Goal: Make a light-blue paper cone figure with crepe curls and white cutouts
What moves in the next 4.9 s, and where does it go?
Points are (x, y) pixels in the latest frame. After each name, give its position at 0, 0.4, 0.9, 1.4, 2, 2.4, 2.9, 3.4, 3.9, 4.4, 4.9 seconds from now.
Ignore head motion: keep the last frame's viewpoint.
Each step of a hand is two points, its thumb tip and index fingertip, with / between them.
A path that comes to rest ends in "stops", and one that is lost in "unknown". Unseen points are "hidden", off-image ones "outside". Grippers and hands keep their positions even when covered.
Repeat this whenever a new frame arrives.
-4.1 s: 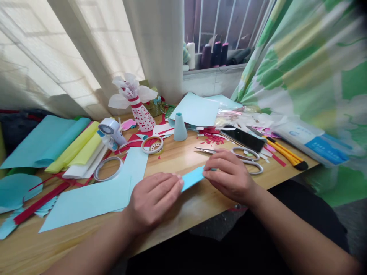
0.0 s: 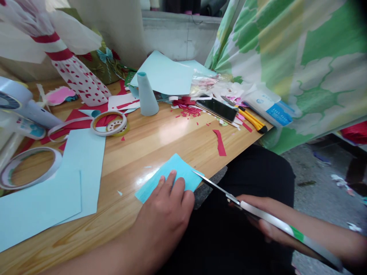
blue crepe paper: (170, 175) (171, 175) (174, 178) (174, 179) (174, 180) (174, 180) (177, 184) (179, 185) (170, 179) (162, 176) (158, 183)
white-handled scissors: hidden hidden hidden (244, 210) (240, 211) (242, 210) (240, 208) (234, 204) (221, 158) (209, 138) (215, 137)
left hand: (180, 199)/(184, 205) (180, 201)/(186, 205) (182, 207)/(188, 209) (185, 209)/(189, 211) (187, 211)/(189, 213) (187, 212)/(189, 213) (187, 215)/(192, 215) (189, 218)/(193, 220) (179, 204)/(185, 205) (164, 199)/(175, 198) (146, 191)/(146, 189)

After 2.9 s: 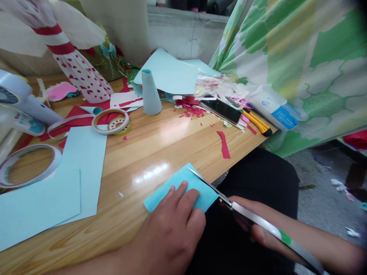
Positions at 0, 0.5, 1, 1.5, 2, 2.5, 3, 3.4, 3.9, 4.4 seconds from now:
blue crepe paper: (181, 186) (183, 188) (173, 181) (166, 178) (161, 185) (155, 183) (151, 184) (155, 180) stops
white-handled scissors: (243, 212) (237, 208) (223, 159) (212, 139) (218, 138) stops
left hand: (191, 220)/(196, 220) (193, 223)/(196, 225) (183, 208)/(188, 209) (167, 203)/(179, 202) (149, 194)/(149, 192) (139, 185)/(143, 188) (140, 183)/(141, 191) (148, 195)/(148, 199) (140, 182)/(147, 185) (150, 186)/(147, 189)
right hand: (255, 233)/(225, 216) (241, 224)/(217, 210) (227, 174)/(220, 159) (216, 150)/(211, 137) (175, 175)/(178, 176) (166, 166)/(172, 165) (166, 188)/(159, 186) (164, 185)/(162, 186) (161, 169)/(160, 175) (162, 181)/(157, 178)

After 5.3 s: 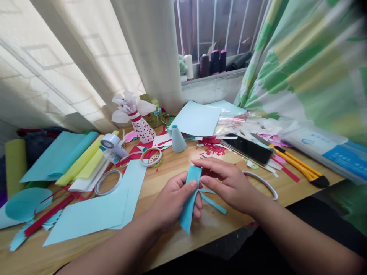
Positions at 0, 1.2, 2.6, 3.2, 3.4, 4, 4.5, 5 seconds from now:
blue crepe paper: (190, 197) (182, 178) (169, 182) (169, 184) (170, 185) (170, 185) (172, 181) (172, 185)
white-handled scissors: (251, 179) (235, 178) (240, 196) (233, 195) (235, 197) (244, 202) (248, 203) (249, 205)
left hand: (199, 180)/(200, 187) (187, 164)/(191, 169) (181, 163)/(182, 172) (183, 165)/(183, 174) (184, 167)/(184, 175) (184, 169)/(184, 176) (183, 164)/(186, 172) (185, 166)/(187, 175)
right hand: (201, 179)/(191, 163) (238, 181)/(235, 167) (224, 192)/(209, 176) (209, 188)/(197, 181) (209, 191)/(199, 184) (225, 198)/(215, 187) (240, 210)/(217, 180) (238, 210)/(219, 185)

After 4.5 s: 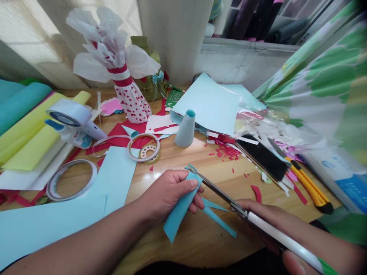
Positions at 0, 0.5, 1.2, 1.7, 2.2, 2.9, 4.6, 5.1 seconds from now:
white-handled scissors: (253, 220) (252, 221) (251, 221) (254, 222) (257, 222) (251, 226) hidden (256, 229)
right hand: (277, 266)/(239, 206) (271, 261)/(237, 207) (253, 244)/(230, 221) (252, 239)/(235, 223) (278, 268)/(237, 208) (252, 253)/(226, 218) unknown

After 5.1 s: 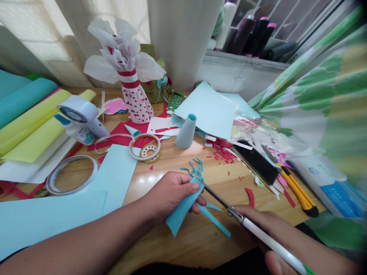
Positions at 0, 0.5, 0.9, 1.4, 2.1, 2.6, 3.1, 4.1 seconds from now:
right hand: (258, 265)/(230, 211) (247, 247)/(224, 221) (245, 244)/(234, 234) unknown

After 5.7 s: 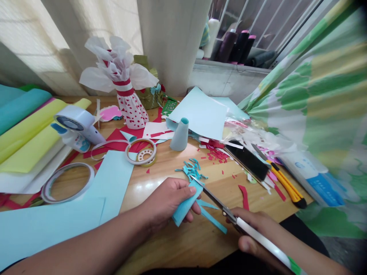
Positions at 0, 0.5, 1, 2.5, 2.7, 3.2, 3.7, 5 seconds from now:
right hand: (238, 244)/(226, 230) (259, 249)/(235, 233) unknown

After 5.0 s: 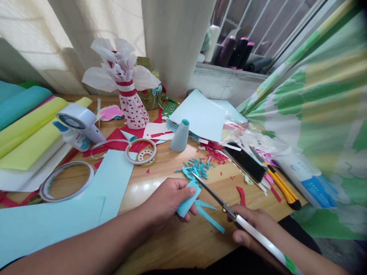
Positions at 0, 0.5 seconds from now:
blue crepe paper: (189, 199) (190, 190)
right hand: (232, 235)/(233, 230) (264, 266)/(227, 227)

